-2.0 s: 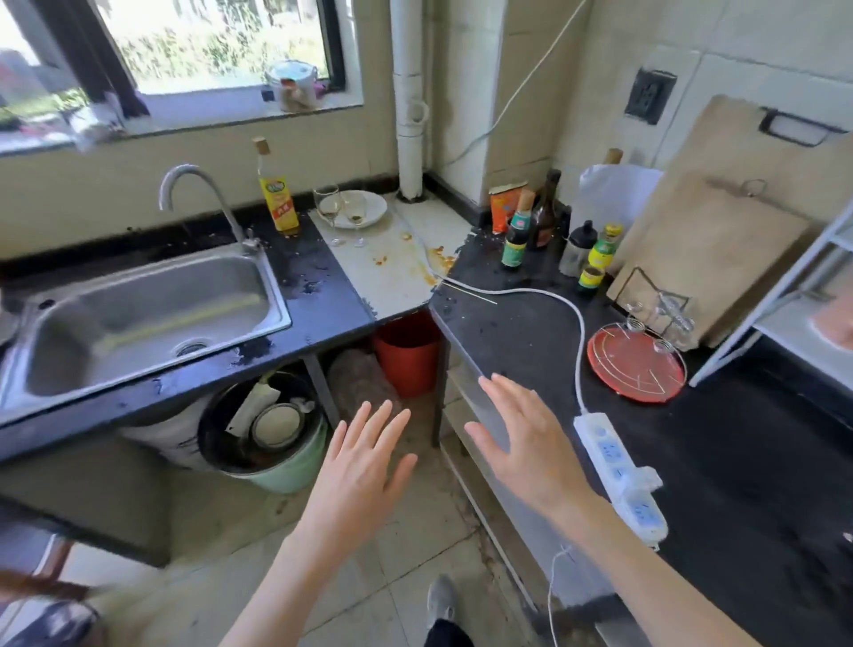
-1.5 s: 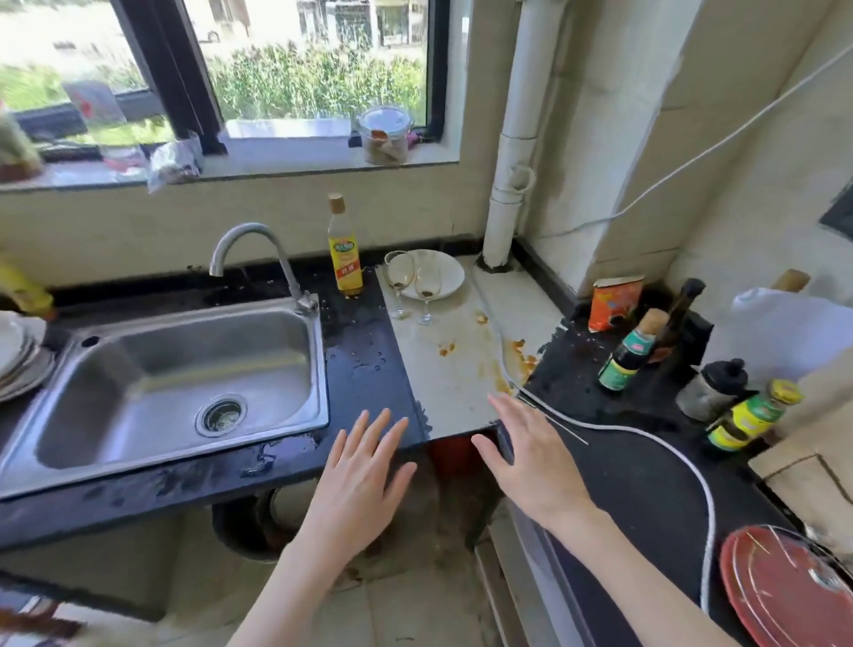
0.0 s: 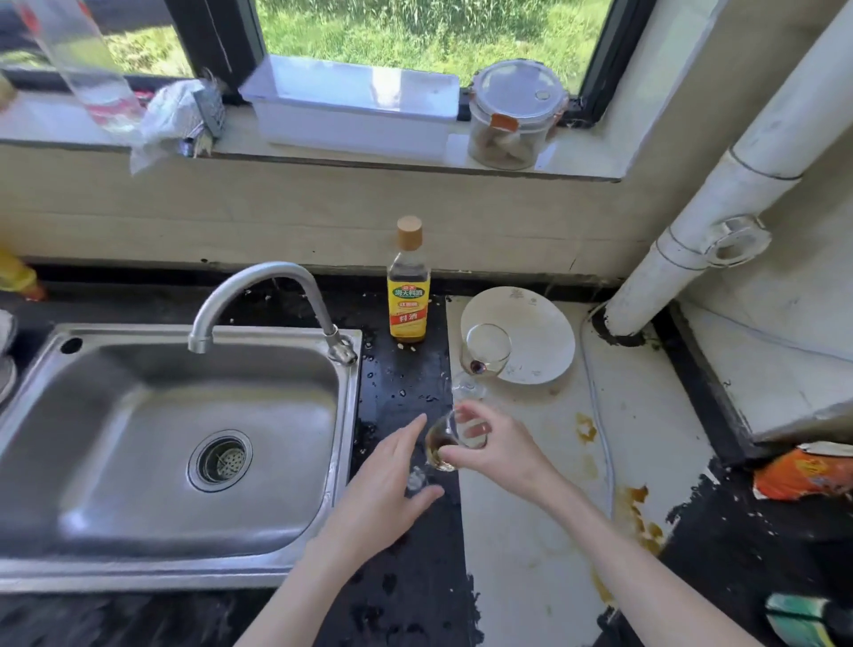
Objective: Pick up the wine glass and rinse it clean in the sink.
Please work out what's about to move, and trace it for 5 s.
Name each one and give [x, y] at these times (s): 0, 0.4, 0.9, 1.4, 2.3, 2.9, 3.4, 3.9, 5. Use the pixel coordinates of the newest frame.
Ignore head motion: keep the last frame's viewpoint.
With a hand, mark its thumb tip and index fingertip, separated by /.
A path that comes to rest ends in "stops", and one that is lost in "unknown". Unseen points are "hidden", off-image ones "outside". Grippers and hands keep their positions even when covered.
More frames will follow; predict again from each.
clear wine glass: [446, 446] [253, 450] [205, 413] [212, 408] [221, 429] [226, 428] [218, 417] [222, 430] [225, 417]
metal faucet handle: [345, 354] [345, 354] [339, 352] [343, 354] [326, 352] stops
left hand: [444, 483]/[423, 407] [274, 475]/[261, 421] [224, 426]/[210, 389] [227, 421]/[213, 383] [224, 408]/[231, 430] [228, 433]/[230, 407] [209, 419]/[220, 384] [210, 418]/[215, 418] [204, 412]/[203, 390]
right hand: [438, 449]/[449, 402] [231, 460]/[265, 400] [307, 359]/[326, 347] [297, 391]/[328, 360] [233, 427]/[234, 441] [224, 420]/[234, 425] [227, 409]/[223, 411] [229, 401]/[210, 434] [239, 391]/[220, 408]

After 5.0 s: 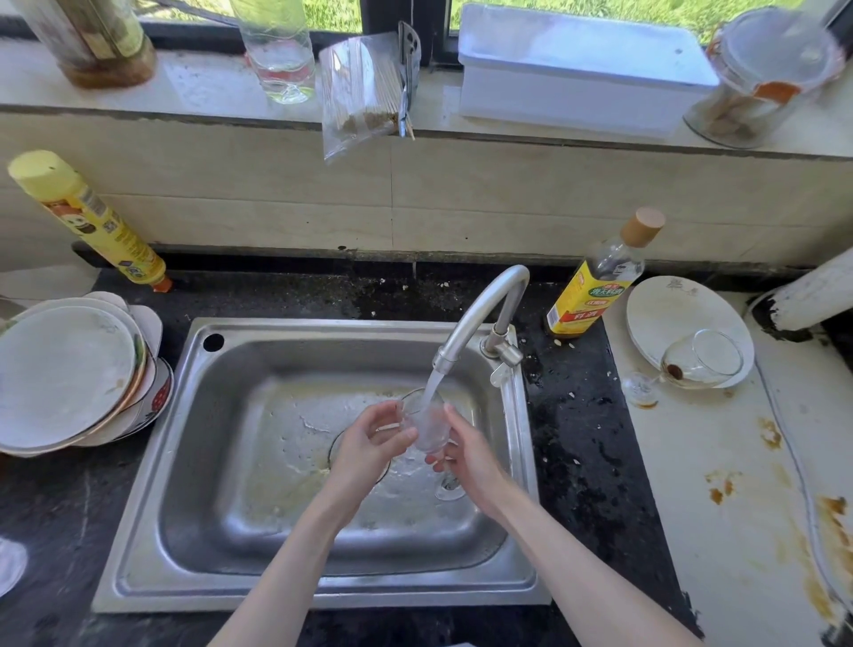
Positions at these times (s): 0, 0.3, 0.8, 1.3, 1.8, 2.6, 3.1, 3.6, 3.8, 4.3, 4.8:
clear wine glass: [429, 432] [430, 428] [429, 429] [430, 424] [433, 426] [435, 430] [436, 428] [432, 421] [435, 432] [436, 429] [429, 412]
left hand: [416, 430]/[406, 404] [414, 428]/[408, 399] [424, 446]/[426, 447] [422, 440]/[414, 430] [425, 456]/[458, 460] [405, 446]/[431, 450] [423, 448]/[429, 444] [423, 439]/[413, 424] [425, 460]/[433, 456] [422, 448]/[416, 437] [413, 391]/[411, 409]
right hand: [440, 404]/[412, 420] [451, 397]/[414, 419] [427, 400]/[414, 426] [427, 395]/[409, 404] [446, 383]/[408, 410] [446, 377]/[413, 413] [441, 377]/[408, 413] [426, 391]/[412, 409] [440, 380]/[411, 423] [441, 381]/[404, 421] [439, 378]/[405, 404]

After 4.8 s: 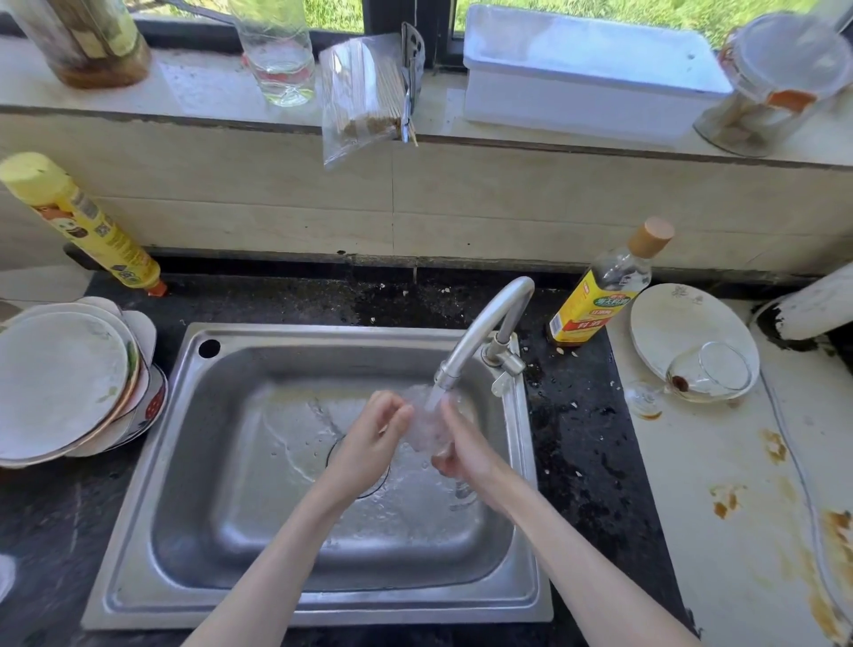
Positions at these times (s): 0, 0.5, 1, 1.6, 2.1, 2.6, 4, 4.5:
clear wine glass: [429, 426] [412, 447] [411, 426] [411, 419] [406, 422] [391, 409] [408, 417] [415, 418]
left hand: [414, 405]/[411, 423] [398, 383]/[413, 414] [401, 366]/[411, 385] [402, 370]/[420, 398] [416, 379]/[418, 405] [393, 367]/[394, 385] [435, 436]/[416, 388] [446, 442]/[429, 380]
right hand: [441, 391]/[405, 416] [414, 426]/[395, 468] [419, 430]/[412, 461] [420, 425]/[425, 454] [420, 440]/[417, 459] [412, 423]/[405, 434] [426, 447]/[412, 436] [433, 419]/[414, 409]

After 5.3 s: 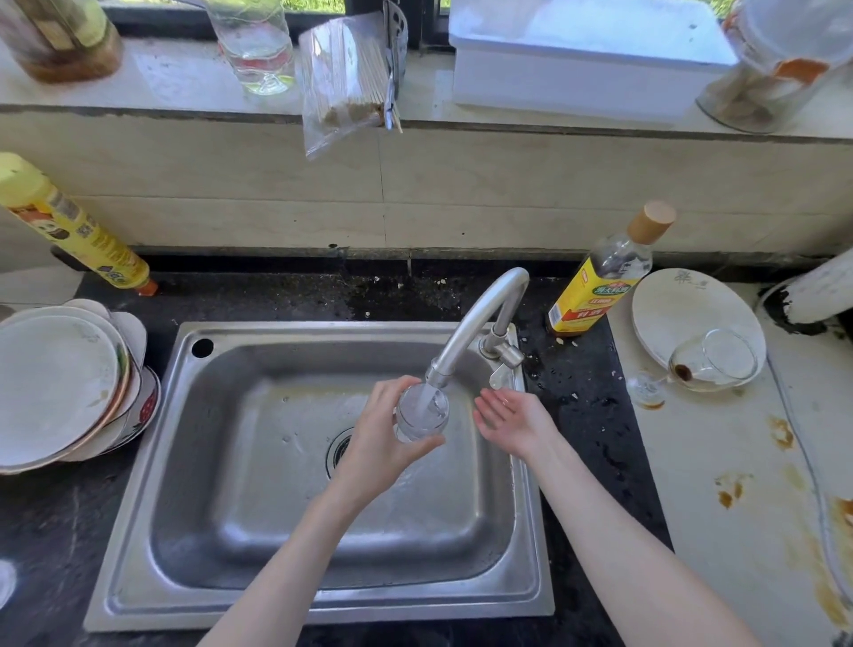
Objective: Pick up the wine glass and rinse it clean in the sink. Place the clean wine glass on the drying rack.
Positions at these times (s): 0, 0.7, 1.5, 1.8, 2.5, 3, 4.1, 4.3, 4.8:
clear wine glass: [421, 411] [423, 399] [421, 411] [435, 431] [469, 468] [618, 568] hidden hidden hidden
left hand: [443, 439]/[427, 385] [446, 426]/[435, 372] [445, 429]/[417, 392] [444, 462]/[419, 419] [459, 504]/[437, 440] [514, 572]/[504, 507] unknown
right hand: [489, 393]/[480, 390] [541, 338]/[518, 347] [445, 416]/[441, 422] [474, 402]/[468, 407] [488, 435]/[480, 438] [642, 553]/[629, 537] unknown

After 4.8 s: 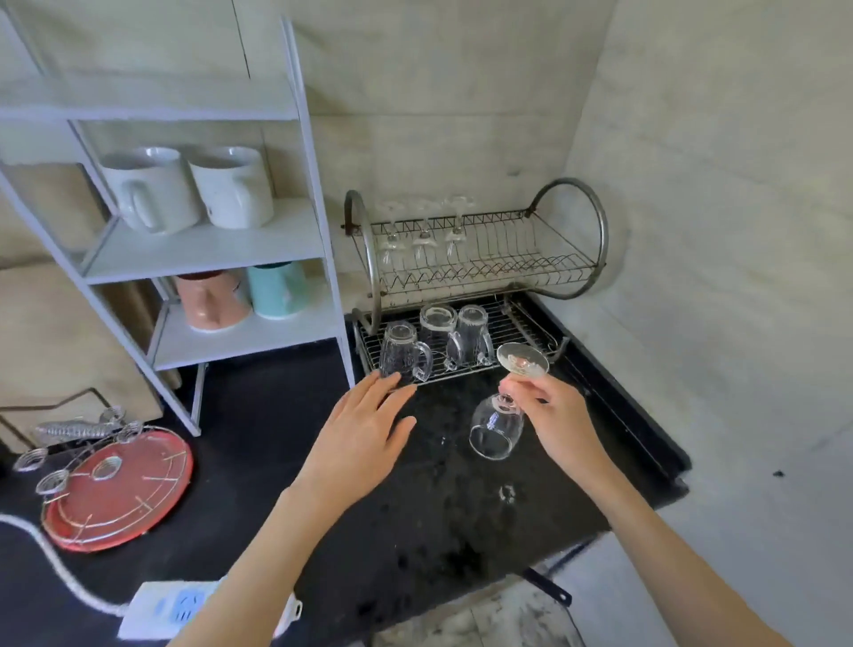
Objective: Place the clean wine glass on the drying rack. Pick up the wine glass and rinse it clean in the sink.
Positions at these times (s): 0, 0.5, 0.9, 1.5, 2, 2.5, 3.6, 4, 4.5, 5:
clear wine glass: [500, 415] [517, 217] [487, 237] [490, 235] [490, 235] hidden hidden hidden hidden hidden
left hand: [414, 417]/[410, 393] [444, 298]/[438, 271] [444, 313]/[426, 293] [457, 300]/[437, 268] [476, 374]/[433, 347] outside unknown
right hand: [505, 385]/[497, 385] [522, 193]/[516, 197] [487, 218]/[483, 221] [493, 234]/[498, 224] [473, 335]/[464, 302] outside unknown

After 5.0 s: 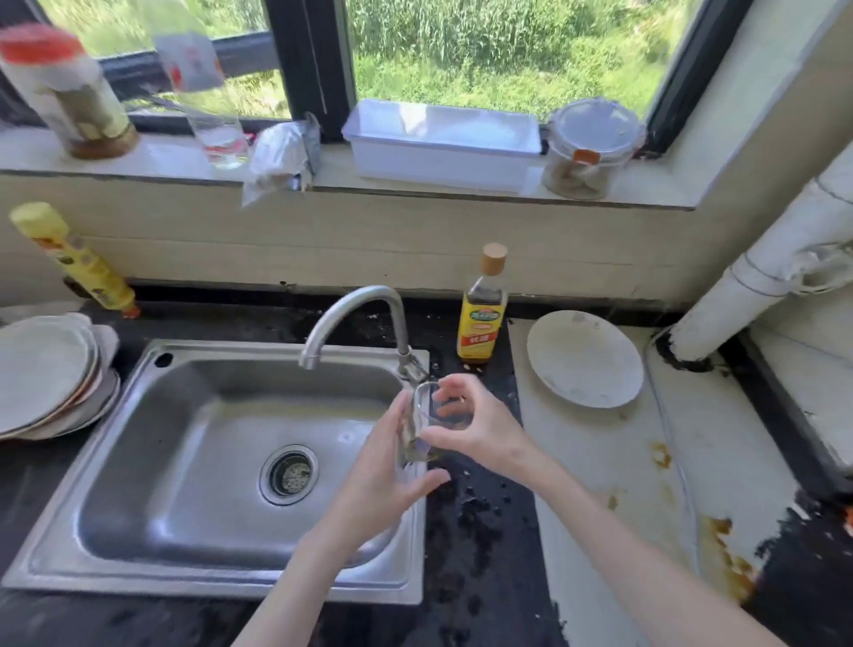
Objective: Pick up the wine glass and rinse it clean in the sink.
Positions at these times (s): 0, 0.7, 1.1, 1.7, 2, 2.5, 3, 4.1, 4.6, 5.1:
clear wine glass: [429, 420] [302, 435] [308, 429] [309, 435] [310, 439] [312, 458] [310, 428] [322, 413] [324, 426] [329, 432]
left hand: [448, 471]/[412, 389] [310, 450]/[293, 403] [317, 446]/[300, 405] [317, 447]/[301, 402] [316, 454]/[303, 406] [313, 436]/[321, 460] [314, 418]/[317, 403] [312, 426]/[303, 419] [301, 445]/[322, 446] [306, 458]/[327, 454]
right hand: [417, 431]/[434, 383] [401, 391]/[415, 382] [395, 380]/[400, 366] [389, 420]/[400, 383] [385, 413]/[395, 385] [329, 435]/[325, 455] [322, 416]/[323, 406] [326, 371]/[318, 406] [321, 372]/[309, 407] [328, 372]/[294, 406]

